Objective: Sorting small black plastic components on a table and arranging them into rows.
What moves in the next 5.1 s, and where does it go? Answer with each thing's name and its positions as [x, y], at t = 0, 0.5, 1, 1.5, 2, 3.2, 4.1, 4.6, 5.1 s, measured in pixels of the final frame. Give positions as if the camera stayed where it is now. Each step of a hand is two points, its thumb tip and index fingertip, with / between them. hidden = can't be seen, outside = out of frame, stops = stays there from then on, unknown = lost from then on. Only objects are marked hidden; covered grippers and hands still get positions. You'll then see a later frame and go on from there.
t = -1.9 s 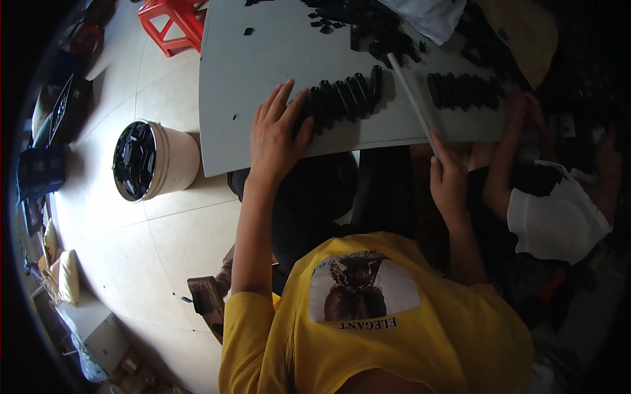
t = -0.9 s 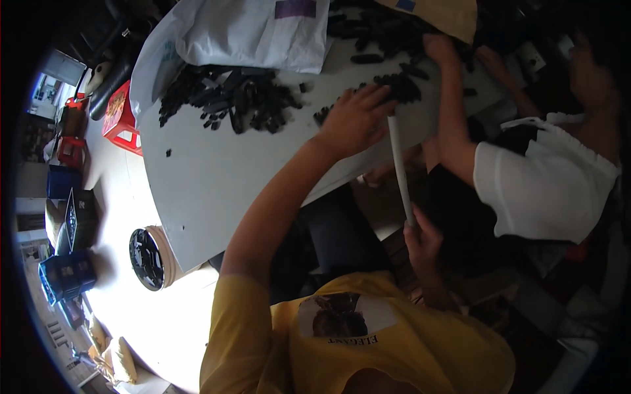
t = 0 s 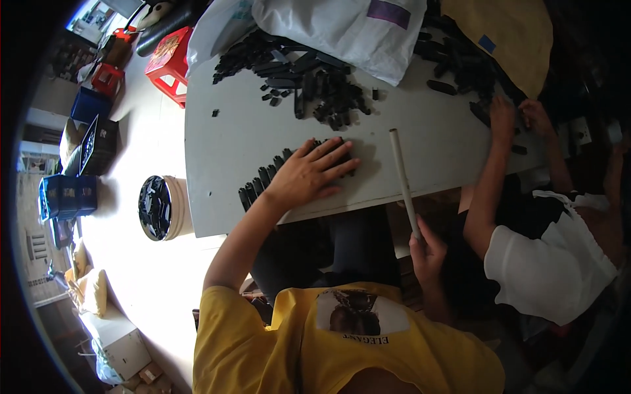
white plastic rod: [404, 182] [339, 124] [334, 96] [308, 101] [334, 110] [303, 114] [300, 124] [278, 125] [263, 112]
row of black plastic components: [354, 147] [293, 164] [297, 165] stops
right hand: [412, 238]/[417, 216] [377, 205]/[372, 170] [367, 196]/[356, 159] [354, 194]/[342, 161] [391, 160]/[369, 135] [354, 190]/[339, 161] [346, 189]/[327, 158] [331, 190]/[313, 160] [321, 188]/[298, 157]

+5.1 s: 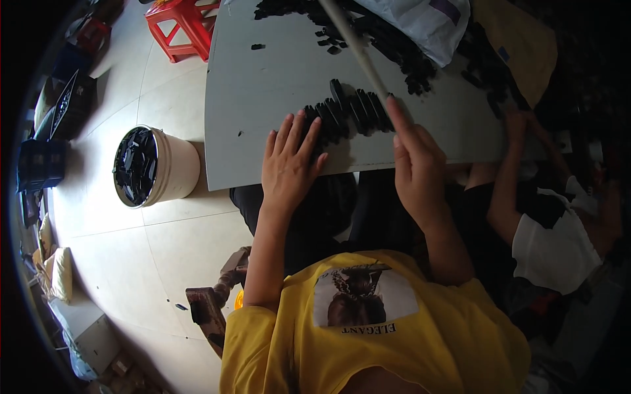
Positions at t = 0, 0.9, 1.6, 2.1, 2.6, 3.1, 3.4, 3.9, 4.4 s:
white plastic rod: [355, 47] [304, 54] [290, 71] [358, 34] [365, 45] [359, 49] [322, 101] [311, 102] [307, 107]
left hand: [321, 154]/[318, 118] [362, 140]/[352, 105] [357, 141]/[350, 107] [337, 152]/[333, 116] [331, 153]/[329, 118] [326, 152]/[324, 123] [326, 152]/[324, 126] [309, 167]/[311, 140] [304, 171]/[306, 147]
right hand: [396, 138]/[388, 100] [347, 90]/[342, 77] [347, 94]/[343, 87] [385, 115]/[371, 78] [397, 136]/[389, 96] [391, 144]/[384, 102] [369, 159]/[353, 128] [364, 159]/[344, 130] [363, 164]/[340, 135]

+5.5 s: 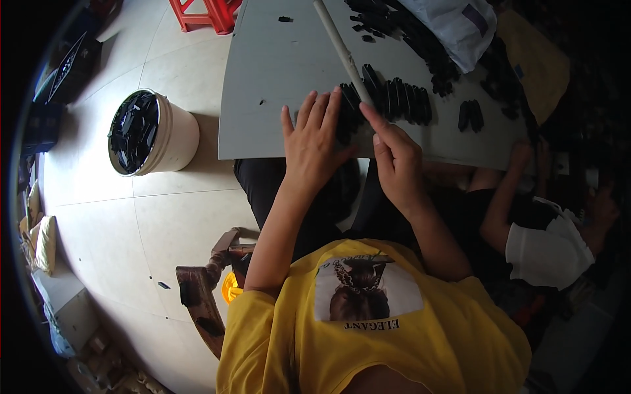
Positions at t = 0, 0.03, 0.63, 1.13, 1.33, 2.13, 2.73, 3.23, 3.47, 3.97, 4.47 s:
white plastic rod: [341, 51] [341, 54] [292, 70] [289, 58] [283, 55] [276, 93] [318, 67] [345, 66] [320, 105] [384, 66] [434, 67]
oblong black plastic component: hidden hidden hidden hidden [318, 119] [303, 128] [308, 130] [309, 115] [286, 126] [174, 290] [196, 309]
left hand: [345, 146]/[333, 90] [346, 146]/[334, 90] [334, 149]/[306, 104] [319, 136]/[314, 115] [314, 143]/[317, 128] [311, 160]/[317, 140] [320, 154]/[304, 125] [307, 134]/[297, 113] [284, 144]/[278, 128] [182, 297]/[168, 303] [197, 309]/[182, 313]
right hand: [375, 137]/[365, 105] [374, 137]/[363, 106] [331, 127]/[330, 117] [335, 120]/[332, 110] [330, 114]/[327, 106] [334, 128]/[323, 116] [375, 149]/[356, 120] [384, 159]/[378, 123] [375, 169]/[361, 138] [412, 144]/[414, 110] [443, 144]/[447, 116]

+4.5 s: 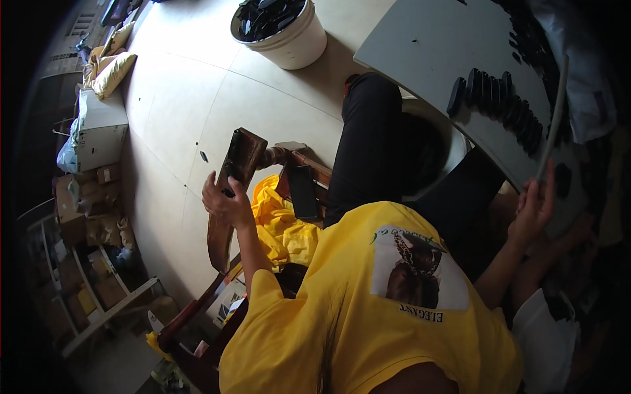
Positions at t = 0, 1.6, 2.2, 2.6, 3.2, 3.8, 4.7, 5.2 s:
white plastic rod: [558, 113] [411, 177] [412, 150] [417, 177] [540, 235] [533, 175] [577, 130] [565, 128]
handful of black plastic components: [525, 126] [544, 173] [565, 215] [560, 210] [560, 210] hidden hidden hidden
three black plastic components: [562, 180] [562, 180] [562, 180] [562, 180] [556, 166] [527, 133] [531, 141] [538, 146]
left hand: [228, 178]/[212, 172] [538, 167]/[546, 155] [562, 212]/[570, 206] [569, 119]/[576, 121] [538, 197]/[554, 192] [505, 165]/[525, 159] [497, 160]/[515, 152] [507, 161]/[524, 152]
right hand: [534, 180]/[548, 160] [422, 222]/[424, 202] [423, 215]/[427, 196] [424, 219]/[427, 201] [500, 249]/[501, 248] [509, 222]/[515, 211] [543, 193]/[570, 175] [538, 190]/[559, 169]

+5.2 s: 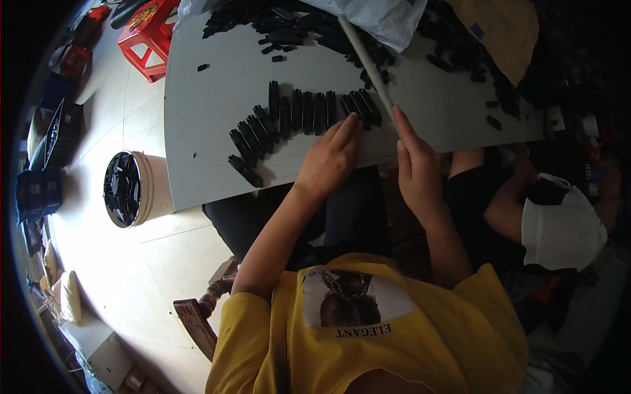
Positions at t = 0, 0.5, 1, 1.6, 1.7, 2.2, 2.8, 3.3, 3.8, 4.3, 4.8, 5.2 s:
white plastic rod: [367, 64] [381, 54] [324, 56] [318, 182] [360, 195] [413, 240] hidden hidden hidden hidden hidden hidden
row of black plastic components: [283, 116] [283, 116] [302, 111] hidden hidden hidden hidden hidden hidden hidden hidden hidden
three black plastic components: [361, 108] [357, 109] [340, 111] hidden hidden hidden hidden hidden hidden hidden hidden hidden
heap of loose black plastic parts: hidden hidden hidden hidden hidden hidden hidden hidden hidden [302, 38] [264, 100] [261, 96]
left hand: [350, 149]/[358, 125] [327, 154]/[334, 133] [291, 136]/[290, 104] [283, 242]/[288, 223] [284, 257]/[293, 232] outside outside [292, 123]/[306, 95] [293, 119]/[306, 93] [335, 41]/[335, 20] [305, 97]/[305, 73] [282, 114]/[287, 96]
right hand: [396, 144]/[396, 107] [399, 135]/[404, 103] [351, 115]/[352, 92] [359, 221]/[351, 204] [380, 231]/[381, 217] [398, 257]/[400, 253] [404, 194]/[403, 181] [354, 154]/[358, 131] [399, 221]/[401, 208] [345, 90]/[356, 60] [394, 90]/[394, 73] [377, 97]/[375, 88]

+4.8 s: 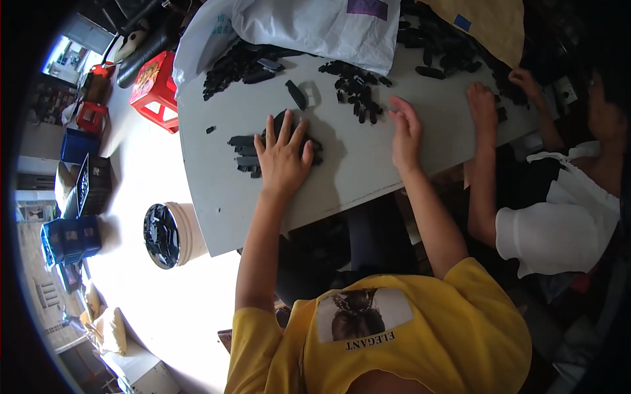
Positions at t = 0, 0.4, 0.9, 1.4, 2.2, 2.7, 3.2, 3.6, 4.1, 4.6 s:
oblong black plastic component: hidden hidden [296, 175] [305, 191] [302, 191] [308, 191] [312, 192] [312, 193] [318, 194] [312, 194]
small black plastic clip: hidden [368, 123] [359, 150] [361, 151] [312, 185] hidden hidden hidden hidden hidden
oblong black plastic component: hidden [293, 156] [293, 156] [293, 156] [293, 156] [288, 153] [303, 162] [305, 178] [299, 189] [298, 188]
small black plastic clip: hidden hidden [347, 128] [347, 128] [347, 128] [347, 128] [347, 128] [347, 128] [348, 131] [323, 179]
left hand: [308, 141]/[303, 118] [288, 164]/[288, 147] [307, 184]/[300, 171] [302, 198]/[296, 178] [307, 199]/[290, 166] [306, 198]/[302, 178] [308, 201]/[309, 185] [308, 201]/[308, 186] [309, 203]/[311, 188] [307, 204]/[297, 175]
right hand: [390, 114]/[386, 97] [375, 125]/[371, 118] [364, 151]/[360, 145] [364, 150]/[362, 146] [312, 182]/[315, 181] [307, 145]/[306, 138] [322, 154]/[309, 146] [335, 162]/[321, 153] [351, 133]/[343, 126] [328, 178]/[325, 169]

